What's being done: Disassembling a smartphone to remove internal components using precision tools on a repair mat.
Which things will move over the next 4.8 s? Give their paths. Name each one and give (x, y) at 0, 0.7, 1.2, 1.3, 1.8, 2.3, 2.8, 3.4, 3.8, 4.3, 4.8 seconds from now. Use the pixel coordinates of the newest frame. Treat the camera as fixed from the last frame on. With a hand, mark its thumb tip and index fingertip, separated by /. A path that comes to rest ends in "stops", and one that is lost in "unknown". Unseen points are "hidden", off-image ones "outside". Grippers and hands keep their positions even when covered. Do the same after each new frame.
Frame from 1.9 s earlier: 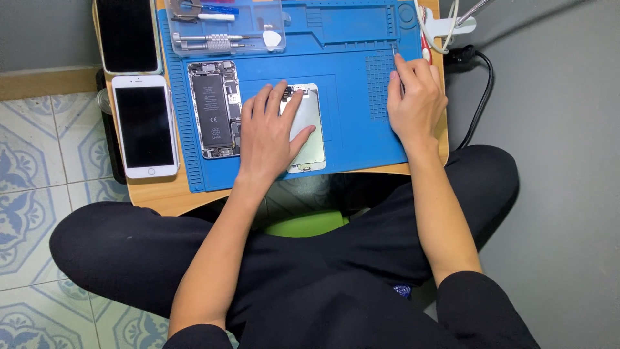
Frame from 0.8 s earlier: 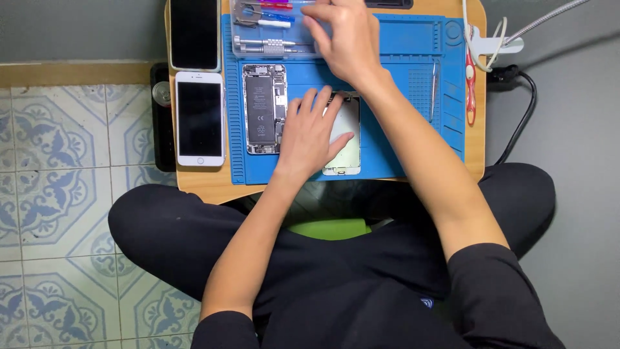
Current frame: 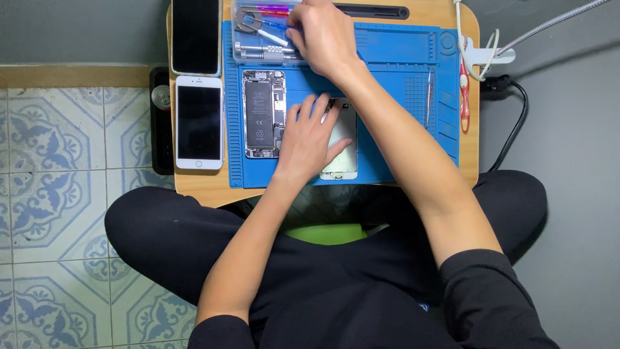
blue-handled precision screwdriver: (278, 27) (380, 67) (375, 84) (374, 83) (359, 81) (357, 83) (356, 86) stops
right hand: (289, 28)/(295, 23) (387, 58)/(391, 45) (369, 89)/(380, 71) (368, 90)/(379, 69) (355, 90)/(365, 71) (351, 92)/(362, 74) (350, 94)/(360, 77) (352, 88)/(354, 81) (352, 90)/(350, 83) (349, 86)/(351, 77) (349, 88)/(351, 76)

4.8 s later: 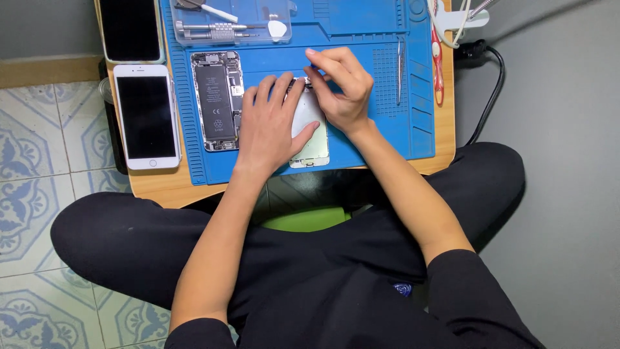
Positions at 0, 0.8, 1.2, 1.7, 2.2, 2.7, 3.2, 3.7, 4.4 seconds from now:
blue-handled precision screwdriver: (312, 66) (311, 66) (310, 68) (310, 63) (310, 66) (315, 62) (334, 61) (334, 67) (341, 63)
left hand: (318, 121)/(299, 81) (318, 120)/(300, 80) (317, 121)/(299, 79) (318, 121)/(299, 80) (317, 121)/(299, 79) (318, 120)/(300, 80) (313, 115)/(301, 82) (311, 102)/(309, 103) (306, 102)/(305, 110)
right hand: (310, 65)/(308, 52) (312, 66)/(308, 52) (308, 69)/(307, 55) (313, 65)/(309, 49) (312, 69)/(309, 52) (315, 68)/(314, 45) (324, 67)/(343, 37) (320, 72)/(341, 45) (326, 67)/(347, 45)

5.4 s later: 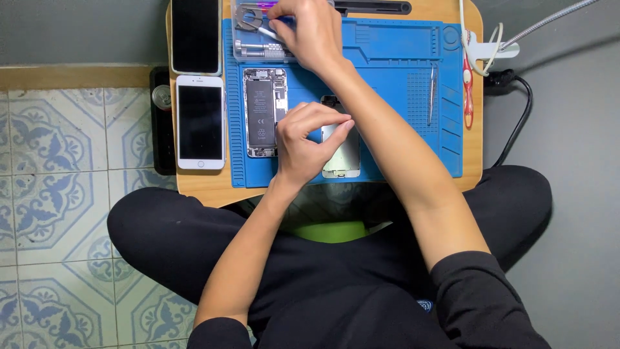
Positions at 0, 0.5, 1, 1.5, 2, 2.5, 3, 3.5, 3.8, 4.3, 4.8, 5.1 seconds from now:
curved metal tweezers: (431, 95) (431, 95) (437, 85) (414, 94) (432, 99) (408, 126) (404, 127) (404, 127) (403, 128) (408, 116) (415, 53) (410, 53)
left hand: (350, 119)/(349, 120) (334, 109)/(337, 107) (347, 114)/(343, 117) (346, 114)/(346, 115) (348, 114)/(352, 111) (350, 117)/(354, 113) (350, 115)/(353, 114) (350, 116)/(351, 110) (350, 116)/(352, 114) (349, 119)/(347, 102) (346, 128)/(338, 103) (346, 128)/(338, 105)
right hand: (274, 20)/(273, 16) (355, 26)/(353, 27) (428, 84)/(435, 74) (421, 86)/(406, 78) (398, 98)/(394, 95) (370, 121)/(367, 124) (369, 122)/(364, 126) (368, 121)/(364, 126) (366, 122)/(364, 126) (373, 109)/(372, 112) (396, 53)/(391, 62) (391, 54)/(387, 65)

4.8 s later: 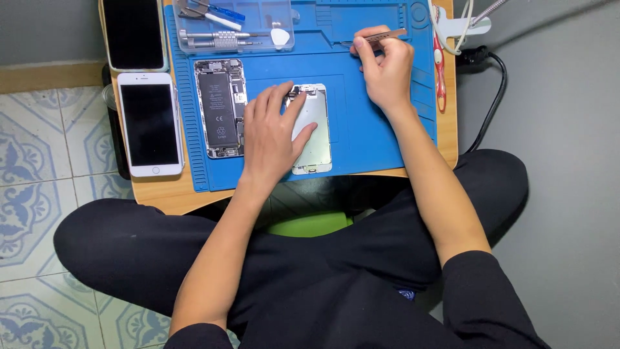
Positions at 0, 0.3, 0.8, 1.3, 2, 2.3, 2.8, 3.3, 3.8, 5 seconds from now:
blue-handled precision screwdriver: (224, 13) (224, 13) (224, 13) (224, 13) (224, 13) (224, 13) (224, 13) (224, 13) (224, 13) (345, 85)
curved metal tweezers: (374, 38) (369, 37) (367, 38) (370, 39) (412, 80) (404, 83) (401, 55) (396, 80) stops
right hand: (359, 37)/(355, 46) (354, 39)/(351, 50) (353, 40)/(350, 46) (358, 40)/(354, 43) (409, 75)/(403, 59) (400, 77)/(401, 58) (400, 80)/(400, 58) (388, 50)/(383, 37) (240, 15)/(243, 12) (343, 74)/(352, 69)

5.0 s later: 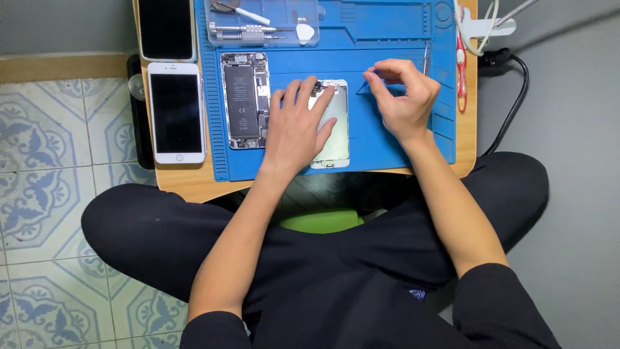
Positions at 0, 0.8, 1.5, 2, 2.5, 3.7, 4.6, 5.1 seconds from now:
blue-handled precision screwdriver: (369, 80) (352, 70) (349, 70) (348, 72) (349, 72) (344, 73) stops
right hand: (367, 71)/(376, 65) (345, 76)/(361, 58) (342, 79)/(356, 61) (341, 79)/(355, 62) (344, 75)/(352, 66) (341, 74)/(342, 65) (342, 75)/(340, 55) (338, 75)/(340, 60)

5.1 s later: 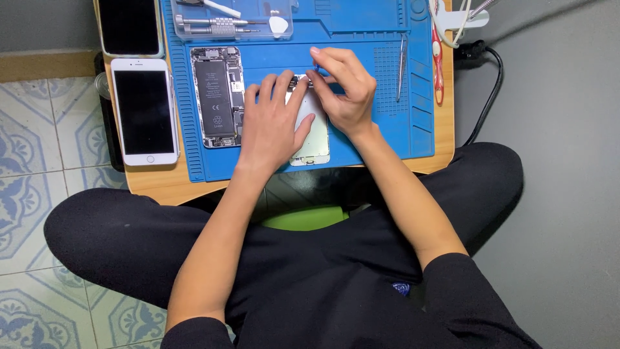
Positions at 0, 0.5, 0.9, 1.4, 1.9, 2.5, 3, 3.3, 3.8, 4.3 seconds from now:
blue-handled precision screwdriver: (316, 66) (322, 63) (322, 60) (326, 59) (344, 57) (336, 69) (340, 52) outside outside outside
left hand: (312, 113)/(304, 80) (312, 113)/(304, 79) (312, 114)/(304, 80) (312, 113)/(304, 80) (311, 111)/(302, 80) (308, 96)/(307, 98) (303, 96)/(303, 97) (301, 98)/(301, 100) (298, 94)/(299, 93) (296, 94)/(298, 94)
right hand: (314, 68)/(314, 52) (319, 64)/(321, 49) (320, 65)/(321, 44) (323, 63)/(326, 40) (334, 62)/(353, 36) (323, 74)/(342, 51) (350, 46)/(356, 51) (298, 9)/(293, 0) outside (320, 42)/(316, 45)

